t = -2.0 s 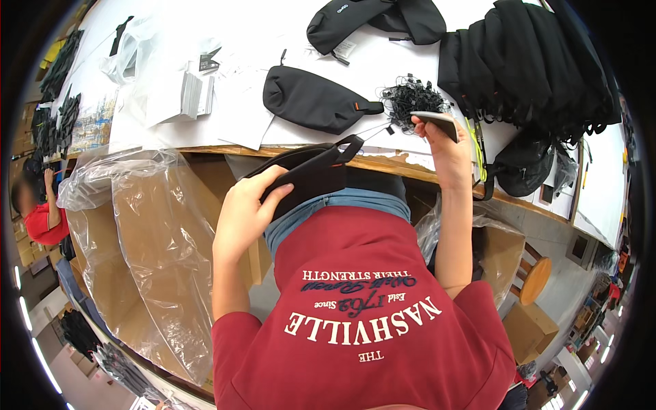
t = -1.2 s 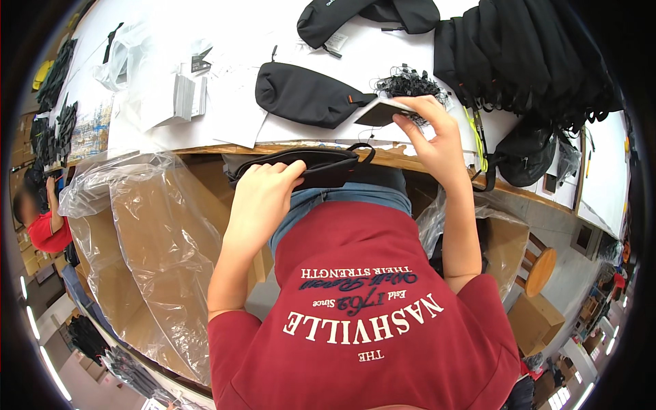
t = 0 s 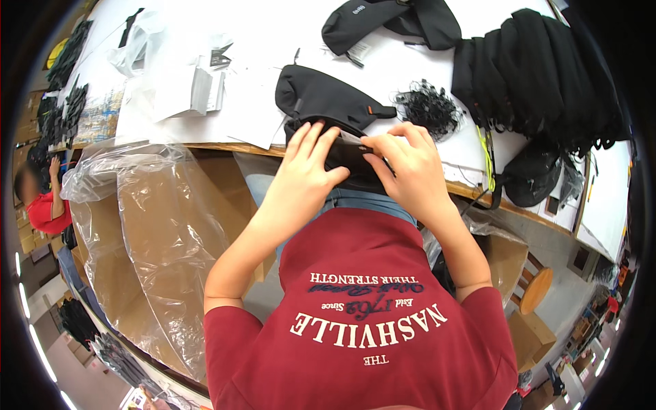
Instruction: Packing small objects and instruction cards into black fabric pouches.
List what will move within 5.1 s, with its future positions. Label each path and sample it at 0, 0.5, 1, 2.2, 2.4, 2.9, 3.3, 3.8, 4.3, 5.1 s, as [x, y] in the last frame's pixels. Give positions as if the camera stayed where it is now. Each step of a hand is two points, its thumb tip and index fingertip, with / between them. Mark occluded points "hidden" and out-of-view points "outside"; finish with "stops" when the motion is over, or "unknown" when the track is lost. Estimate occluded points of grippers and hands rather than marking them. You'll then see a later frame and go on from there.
black zippered fabric pouch: [343, 156] [342, 154] [364, 157] [325, 135] [347, 159] [350, 186] [345, 182] [330, 130] [336, 130] [333, 101]
dark gray instruction card tag: [351, 141] [346, 156] [355, 158] hidden hidden hidden hidden hidden hidden hidden
left hand: [329, 180]/[341, 170] [333, 175]/[340, 168] [333, 174]/[347, 170] [328, 149]/[330, 130] [348, 169]/[349, 146] [329, 156]/[342, 129] [357, 97]/[365, 105] [330, 26]/[348, 35] [326, 28]/[342, 36] [271, 58]/[291, 42]
right hand: [372, 158]/[370, 143] [368, 163]/[359, 148] [366, 171]/[365, 118] [368, 176]/[373, 156] [394, 115]/[400, 99] [389, 135]/[393, 133] [381, 141]/[373, 133] [354, 204]/[345, 202] [359, 176]/[361, 170] [356, 172]/[369, 145]

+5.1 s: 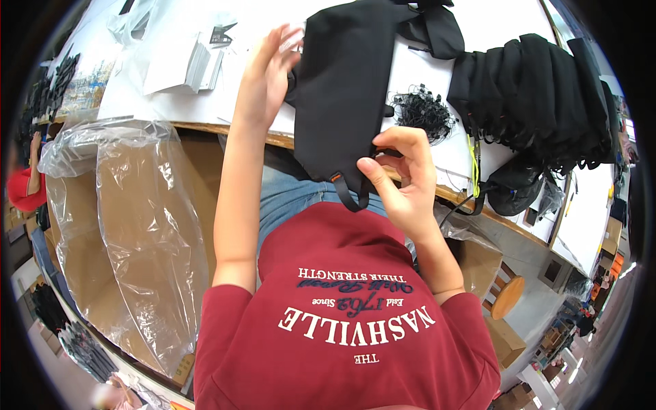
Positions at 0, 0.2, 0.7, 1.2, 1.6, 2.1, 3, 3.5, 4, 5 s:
black zippered fabric pouch: [343, 90] [345, 91] [348, 110] [368, 128] [332, 91] [293, 81] [353, 103] [366, 141] [333, 180] [319, 160]
left hand: [284, 39]/[305, 28] [322, 110]/[337, 104] [334, 131]/[340, 123] [342, 148]/[350, 141] [314, 117]/[334, 108] [286, 107]/[313, 110] [352, 169]/[359, 150] [343, 194]/[365, 180] [358, 118]/[368, 130] [309, 88]/[321, 115]
right hand: [357, 164]/[373, 138] [357, 156]/[369, 138] [374, 158]/[379, 151] [421, 120]/[428, 111] [353, 173]/[364, 163] [339, 187]/[348, 190] [403, 89]/[419, 71] [418, 104]/[422, 103] [385, 126]/[393, 120] [336, 227]/[338, 220]

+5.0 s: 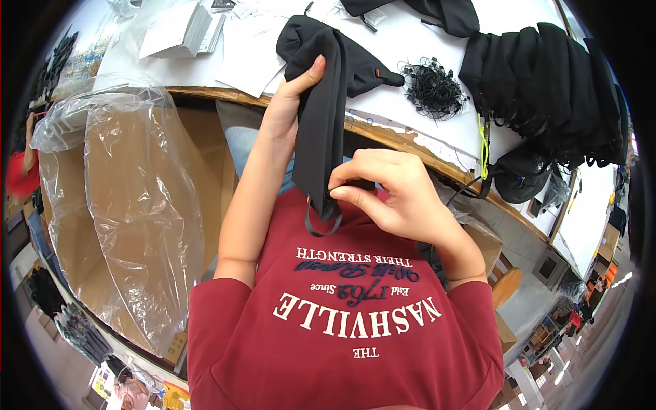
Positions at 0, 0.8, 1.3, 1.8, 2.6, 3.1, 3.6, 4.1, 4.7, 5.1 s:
black zippered fabric pouch: [322, 123] [331, 113] [341, 129] [322, 106] [363, 107] [538, 54] hidden hidden hidden hidden
black string tag fastener: hidden hidden hidden hidden hidden hidden hidden hidden [430, 83] [515, 68]
left hand: [314, 49]/[326, 78] [326, 42]/[341, 62] [348, 61]/[358, 64] [308, 48]/[323, 51] [308, 114]/[303, 75] [273, 91]/[282, 72] unknown
right hand: [338, 196]/[340, 189] [342, 180]/[344, 173] [358, 151]/[359, 143] [358, 164]/[364, 140] [410, 123]/[412, 77] [576, 109]/[582, 93] unknown

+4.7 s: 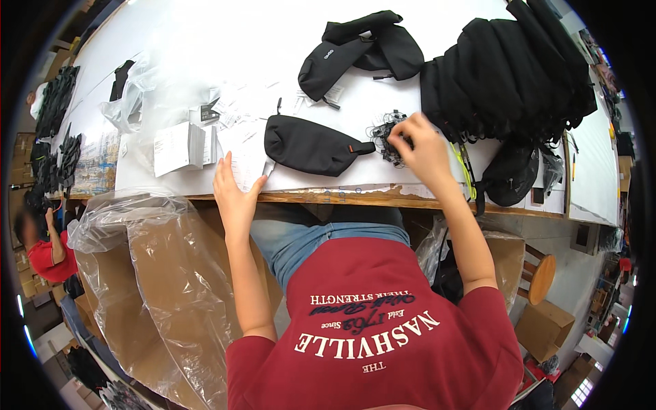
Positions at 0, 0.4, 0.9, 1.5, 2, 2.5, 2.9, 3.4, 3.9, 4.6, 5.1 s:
black zippered fabric pouch: [310, 146] [310, 146] [310, 146] [310, 146] [310, 146] [303, 144] [309, 165] [299, 173] stops
dark gray and white instruction card tag: hidden [258, 166] [326, 191] [333, 205] [347, 239] [361, 200] [370, 177] [338, 194] [345, 191] [344, 202] [345, 202]
black string tag fastener: [396, 136] [451, 97] [351, 179] [351, 192] [348, 220] [369, 206] [362, 194] [322, 212] [345, 211] [350, 223] [349, 222]
left hand: [262, 177]/[226, 153] [281, 185]/[228, 152] [330, 197]/[326, 181] [331, 211]/[332, 193] [345, 219]/[345, 217] [359, 157]/[355, 144] [337, 203]/[340, 194] [315, 220]/[312, 214] [324, 215]/[324, 211] [341, 227]/[339, 228] [341, 228]/[339, 229]
right hand: [395, 137]/[400, 135] [443, 97]/[448, 92] [352, 186]/[359, 168] [352, 195]/[357, 186] [353, 224]/[356, 219] [372, 205]/[371, 207] [367, 196]/[369, 196] [334, 220]/[335, 214] [365, 207]/[368, 197] [357, 218]/[356, 209] [357, 221]/[360, 215]

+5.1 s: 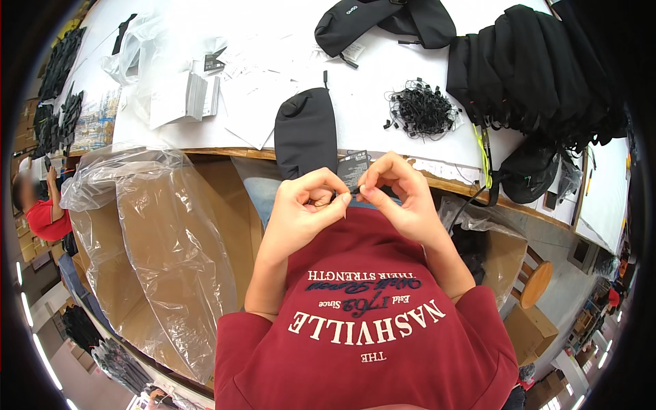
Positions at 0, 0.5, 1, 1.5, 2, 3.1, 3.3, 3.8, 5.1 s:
black zippered fabric pouch: [305, 135] [308, 136] [327, 150] [349, 147] [350, 166] [315, 206] [318, 222] [335, 231] [345, 201]
dark gray and white instruction card tag: [354, 169] [363, 165] [387, 181] hidden hidden [370, 215] [453, 186] [408, 124] hidden
left hand: [346, 197]/[343, 198] [353, 215]/[352, 215] [375, 235]/[371, 233] [331, 158]/[350, 142] [335, 181]/[348, 164] [318, 201]/[324, 192] [333, 221]/[340, 217] [346, 243]/[351, 234] [333, 195]/[327, 188]
right hand: [364, 191]/[368, 185] [381, 150]/[383, 140] [362, 159]/[353, 160] [377, 166]/[378, 160] [379, 172]/[383, 167] [371, 219]/[369, 207] [456, 179]/[446, 167] [423, 114]/[408, 126] [362, 210]/[368, 190]

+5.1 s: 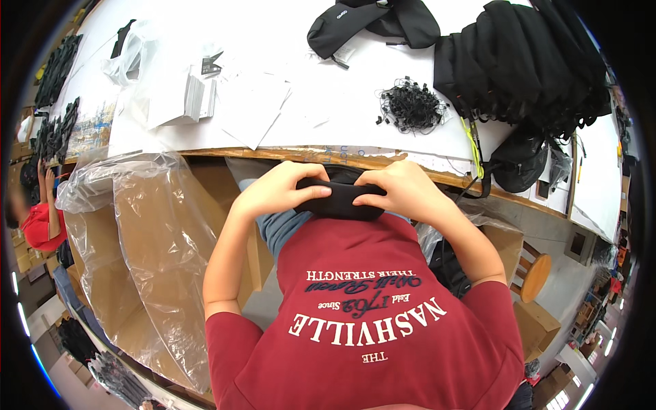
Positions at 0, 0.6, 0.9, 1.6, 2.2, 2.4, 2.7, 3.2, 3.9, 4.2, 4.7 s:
black zippered fabric pouch: [340, 195] [351, 171] [356, 157] [314, 136] [325, 138] [347, 167] [349, 171] [308, 150] [340, 147] [345, 174] [343, 181]
small white packet: hidden [318, 92] [360, 146] hidden hidden hidden hidden hidden hidden hidden hidden
left hand: [327, 191]/[322, 186] [313, 99]/[307, 96] [342, 130]/[335, 114] [314, 143]/[319, 130] [327, 147]/[322, 129] [344, 165]/[345, 142] [351, 169]/[350, 147] [304, 145]/[308, 133] [311, 161]/[267, 127] [310, 188]/[295, 151] [297, 212]/[296, 179]
right hand: [357, 205]/[362, 187] [381, 193]/[388, 182] [384, 170]/[391, 162] [350, 161]/[359, 146] [380, 150]/[377, 145] [382, 126]/[392, 94] [384, 124]/[389, 119] [351, 199]/[351, 192] [374, 175]/[359, 134] [394, 180]/[387, 146] [406, 202]/[385, 175]

